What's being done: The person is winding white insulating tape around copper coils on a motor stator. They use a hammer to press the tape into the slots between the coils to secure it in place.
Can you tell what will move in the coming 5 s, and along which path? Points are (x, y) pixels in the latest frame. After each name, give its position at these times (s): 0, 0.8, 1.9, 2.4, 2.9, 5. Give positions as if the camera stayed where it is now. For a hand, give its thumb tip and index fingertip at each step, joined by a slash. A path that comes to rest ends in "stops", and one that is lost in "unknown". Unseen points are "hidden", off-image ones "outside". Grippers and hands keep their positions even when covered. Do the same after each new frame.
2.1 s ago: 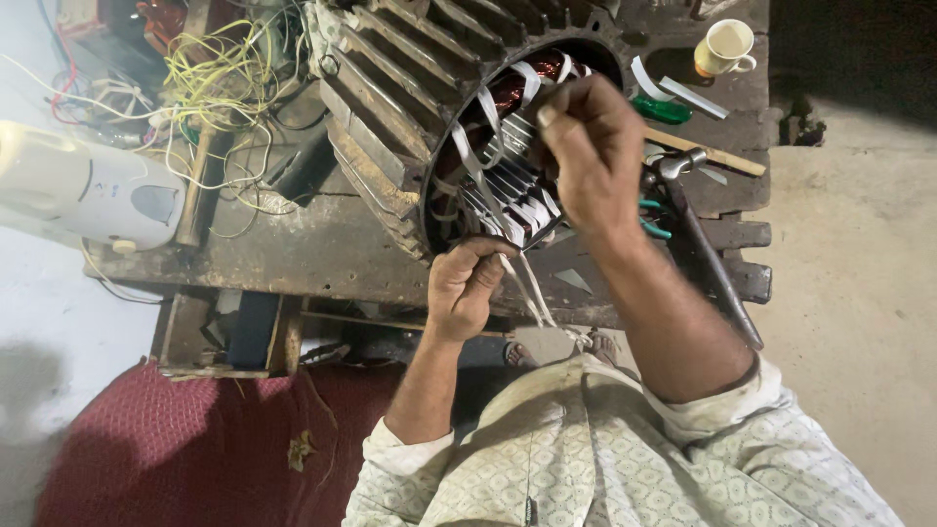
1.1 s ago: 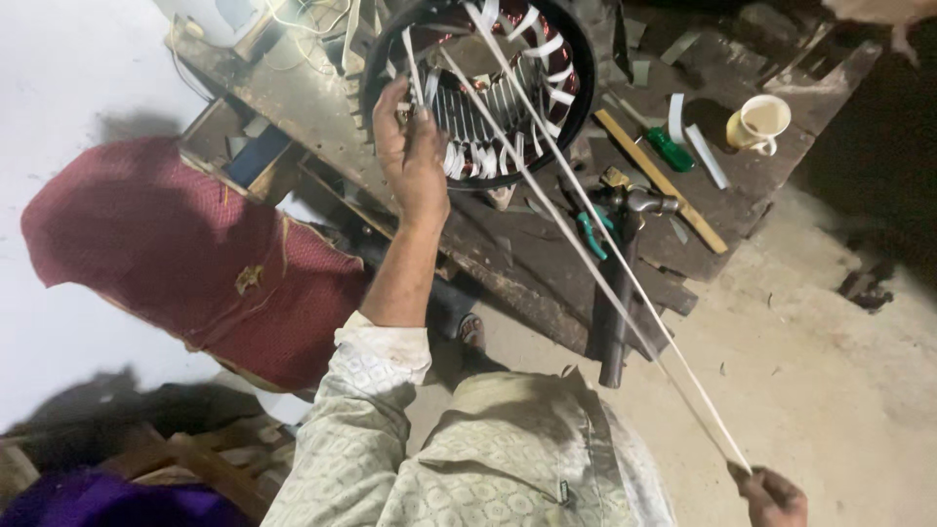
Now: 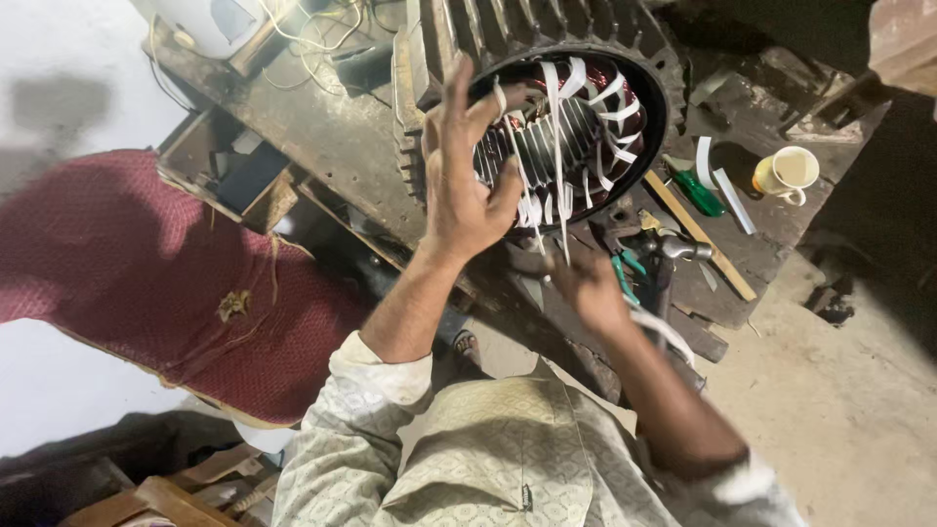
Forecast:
ball-peen hammer with dark handle: (660, 300) (660, 300) (660, 300) (674, 333) (601, 217) (439, 231)
long white insulating tape strip: (562, 212) (580, 250) (570, 310) (568, 269) (582, 269) hidden
left hand: (516, 149)/(463, 76) (489, 106)/(455, 50) (545, 235)/(523, 232) (577, 223)/(552, 226) (568, 239)/(562, 239) unknown
right hand: (545, 253)/(544, 266) (610, 339)/(583, 353) (709, 483)/(713, 477) (667, 283)/(694, 257) (622, 217)/(629, 184) (480, 206)/(470, 208)

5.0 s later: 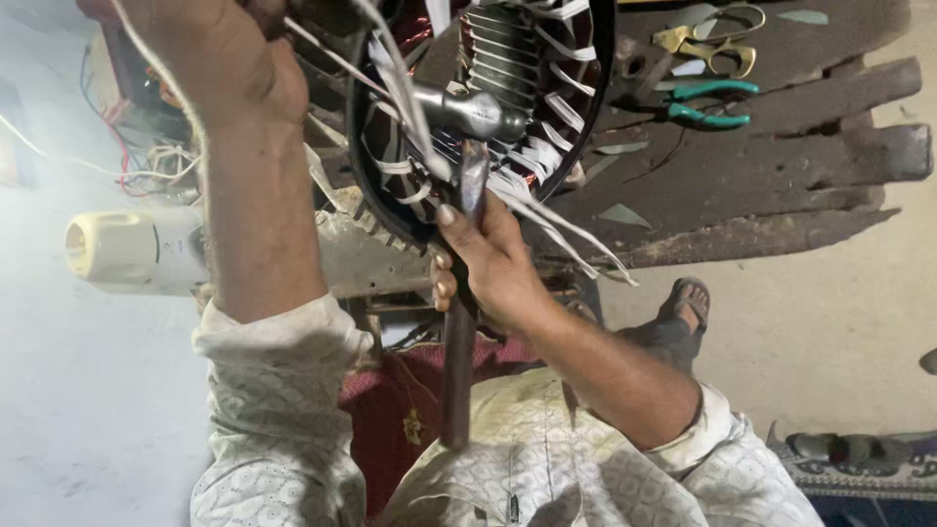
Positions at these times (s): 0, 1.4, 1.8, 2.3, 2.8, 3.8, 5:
ball-peen hammer with dark handle: (466, 256) (631, 202) (812, 77) (768, 82) stops
long white insulating tape strip: hidden (416, 144) (436, 128) (528, 224) (538, 229) (531, 161) (725, 102)
right hand: (482, 197)/(478, 207) (600, 184)/(599, 169) (768, 71)/(771, 15) (455, 62)/(454, 44) (535, 14)/(524, 14) (481, 11)/(481, 9) outside

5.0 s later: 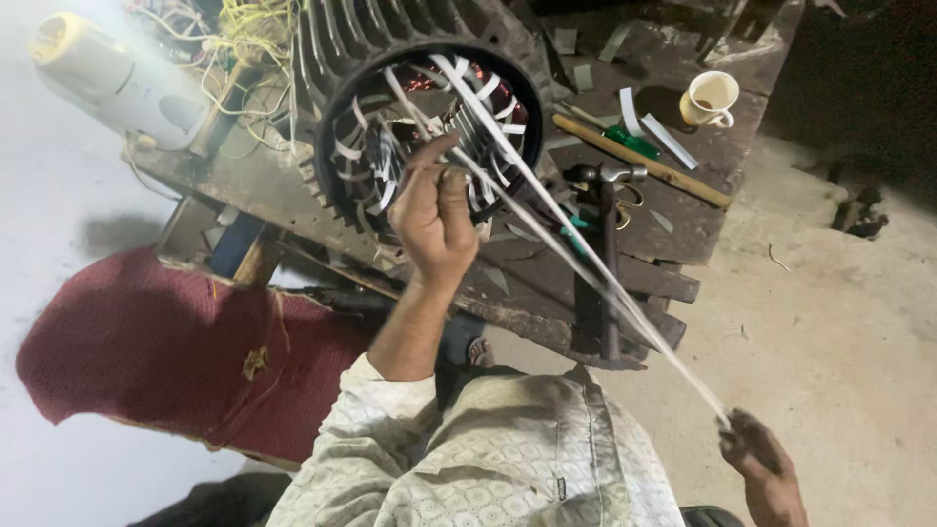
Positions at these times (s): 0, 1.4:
long white insulating tape strip: (578, 249) (539, 264)
left hand: (456, 162)/(463, 164) (423, 129)/(415, 83)
right hand: (727, 423)/(734, 401) (589, 388)/(586, 385)

